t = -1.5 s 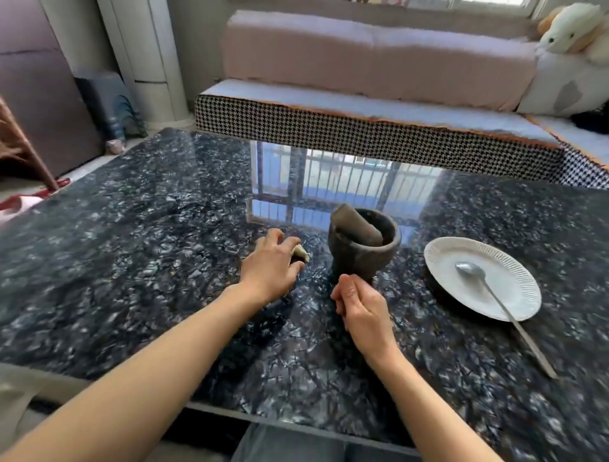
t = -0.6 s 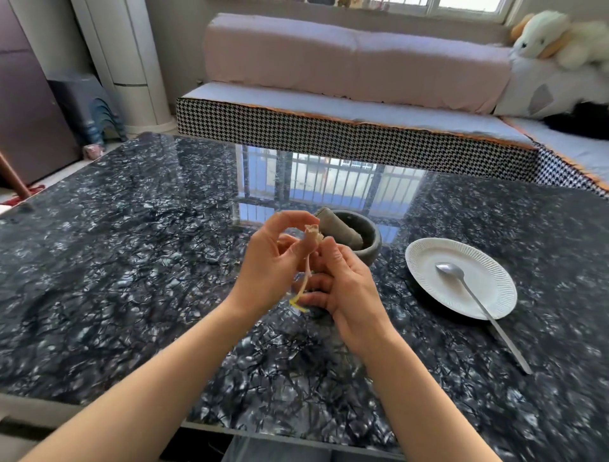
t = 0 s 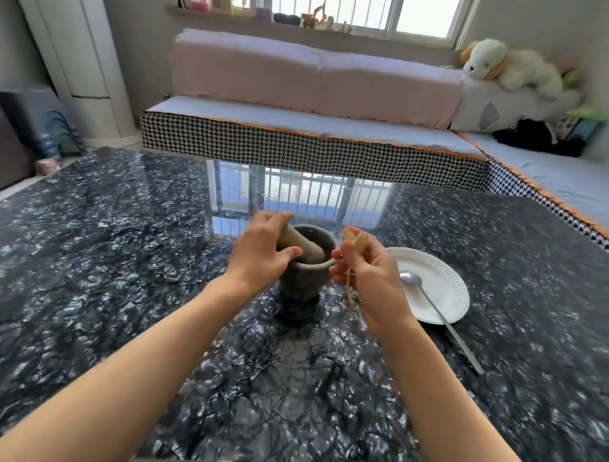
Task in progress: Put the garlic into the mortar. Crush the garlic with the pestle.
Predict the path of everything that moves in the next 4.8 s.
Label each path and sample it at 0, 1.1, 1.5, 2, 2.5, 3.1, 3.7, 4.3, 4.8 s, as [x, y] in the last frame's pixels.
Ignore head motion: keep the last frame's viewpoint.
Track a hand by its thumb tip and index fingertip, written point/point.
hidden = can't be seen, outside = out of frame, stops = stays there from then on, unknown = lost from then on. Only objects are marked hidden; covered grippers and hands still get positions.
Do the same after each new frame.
dark stone mortar: [306, 270] [306, 270] [310, 275] [329, 334] [328, 329] [333, 324] [334, 328] stops
grey stone pestle: [299, 242] [332, 224] [334, 237] [337, 293] [328, 289] [342, 274] [332, 289] [329, 286] [335, 285]
sprouted garlic cloves: [354, 243] [321, 329] stops
left hand: [300, 248]/[293, 213] [339, 247]/[308, 188] [328, 286]/[309, 212] [358, 354]/[318, 238] [363, 353]/[318, 236] [363, 355]/[317, 236] [364, 354]/[329, 273] [362, 350]/[330, 276] [362, 354]/[325, 268]
right hand: [340, 240]/[339, 241] [318, 229]/[335, 205] [322, 243]/[342, 218] [327, 268]/[332, 258] [335, 225]/[323, 274] [344, 211]/[332, 260] [337, 218]/[331, 263] [327, 223]/[326, 264] [338, 221]/[337, 262]

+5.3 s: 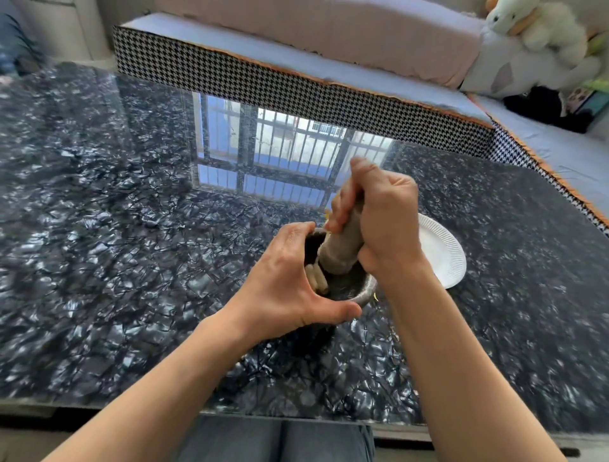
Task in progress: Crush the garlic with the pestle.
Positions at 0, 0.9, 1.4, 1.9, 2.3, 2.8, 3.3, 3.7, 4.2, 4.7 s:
dark stone mortar: [337, 286] [336, 288] [337, 289] [328, 292] [328, 290] [331, 291] [331, 292] [322, 293] stops
grey stone pestle: [347, 235] [342, 243] [336, 248] [331, 256] [328, 257] [331, 251] [331, 251] [316, 241] hidden hidden
single peeled garlic clove: hidden hidden hidden hidden hidden [291, 258] [291, 258] [291, 258] [233, 224] [187, 197]
left hand: [362, 314]/[328, 223] [361, 313]/[332, 229] [363, 313]/[332, 229] [361, 314]/[333, 237] [358, 310]/[333, 245] [362, 312]/[336, 243] [360, 314]/[330, 233] [334, 277]/[301, 194] [97, 215]/[111, 196] [186, 197]/[188, 191]
right hand: [350, 159]/[348, 209] [350, 167]/[342, 217] [342, 165]/[335, 217] [339, 173]/[331, 225] [328, 182]/[318, 235] [332, 177]/[323, 230] [341, 175]/[329, 224] [323, 167]/[305, 225] [222, 148]/[240, 213] [242, 142]/[255, 209]

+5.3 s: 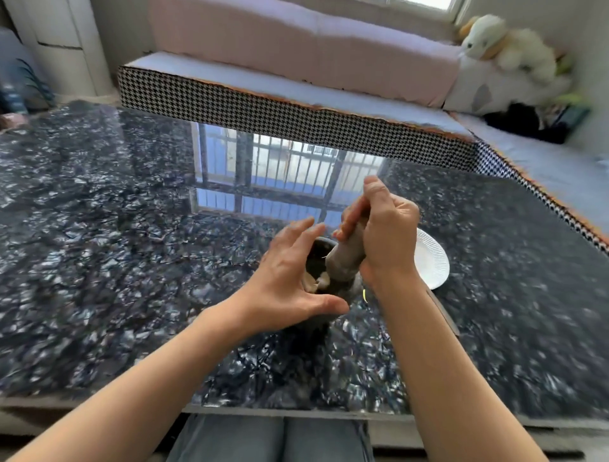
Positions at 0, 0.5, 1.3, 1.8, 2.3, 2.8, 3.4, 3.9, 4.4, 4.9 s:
grey stone pestle: [349, 248] [321, 261] [317, 259] [332, 235] [320, 256] [330, 243] [326, 251] [322, 248] [323, 253] [324, 245]
left hand: [351, 305]/[329, 220] [350, 304]/[320, 219] [353, 307]/[310, 214] [353, 307]/[309, 213] [353, 308]/[308, 215] [352, 307]/[311, 216] [353, 309]/[300, 208] [349, 310]/[301, 209] [351, 309]/[305, 211] [348, 307]/[304, 213]
right hand: [365, 178]/[346, 224] [321, 196]/[312, 242] [319, 189]/[308, 236] [333, 171]/[321, 218] [321, 190]/[312, 236] [330, 176]/[319, 224] [333, 178]/[322, 222] [328, 178]/[319, 222] [325, 188]/[318, 231] [324, 179]/[316, 225]

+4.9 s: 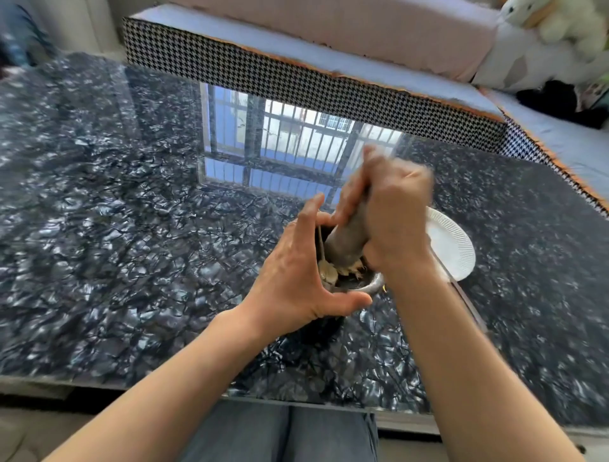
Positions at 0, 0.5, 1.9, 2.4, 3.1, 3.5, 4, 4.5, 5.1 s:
grey stone pestle: [353, 230] [343, 244] [355, 232] [349, 248] [355, 229] [360, 223] [343, 248] [337, 252] [350, 242]
right hand: [357, 152]/[346, 207] [347, 165]/[340, 215] [355, 151]/[347, 209] [350, 169]/[346, 217] [362, 149]/[357, 199] [361, 145]/[352, 201] [343, 170]/[337, 221] [347, 169]/[337, 224] [352, 166]/[340, 227]

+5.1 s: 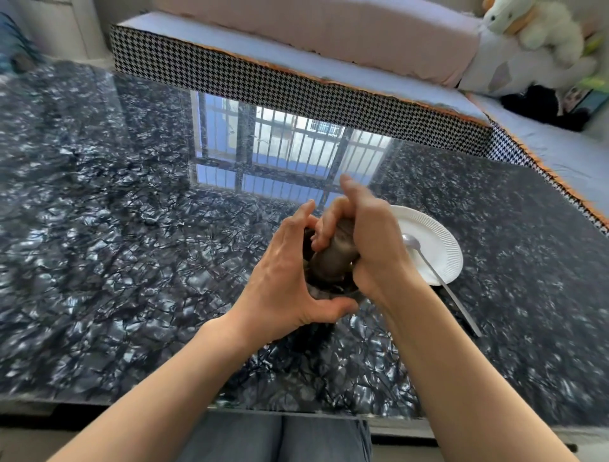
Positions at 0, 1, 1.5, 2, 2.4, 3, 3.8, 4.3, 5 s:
grey stone pestle: [337, 250] [331, 252] [320, 249] [337, 237] [331, 240] [347, 232] [323, 253] [337, 240] [338, 254]
right hand: [338, 174]/[327, 234] [331, 175]/[328, 229] [333, 169]/[324, 226] [341, 161]/[334, 217] [333, 163]/[328, 219] [350, 163]/[349, 210] [318, 180]/[317, 235] [334, 161]/[338, 212] [327, 179]/[335, 229]

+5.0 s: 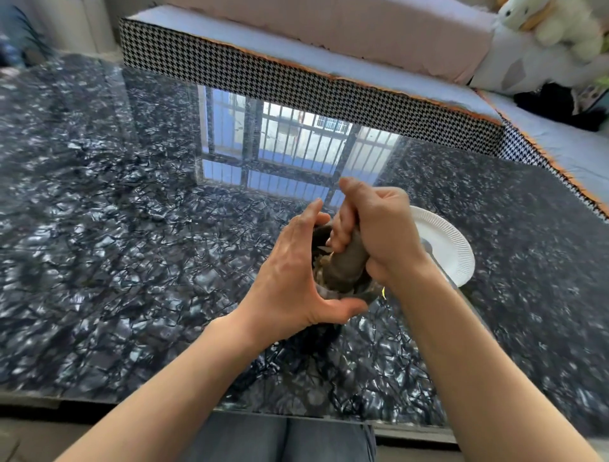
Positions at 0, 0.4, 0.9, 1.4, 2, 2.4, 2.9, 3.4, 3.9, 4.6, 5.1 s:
grey stone pestle: [350, 256] [351, 246] [337, 256] [355, 232] [350, 245] [354, 232] [343, 254] [340, 258] [368, 237] [347, 233] [347, 243]
right hand: [340, 177]/[348, 230] [356, 162]/[357, 220] [332, 176]/[329, 236] [358, 152]/[355, 211] [345, 163]/[345, 217] [347, 155]/[347, 213] [338, 174]/[341, 225] [332, 179]/[331, 237] [359, 155]/[365, 207] [347, 158]/[341, 214] [353, 170]/[349, 221]

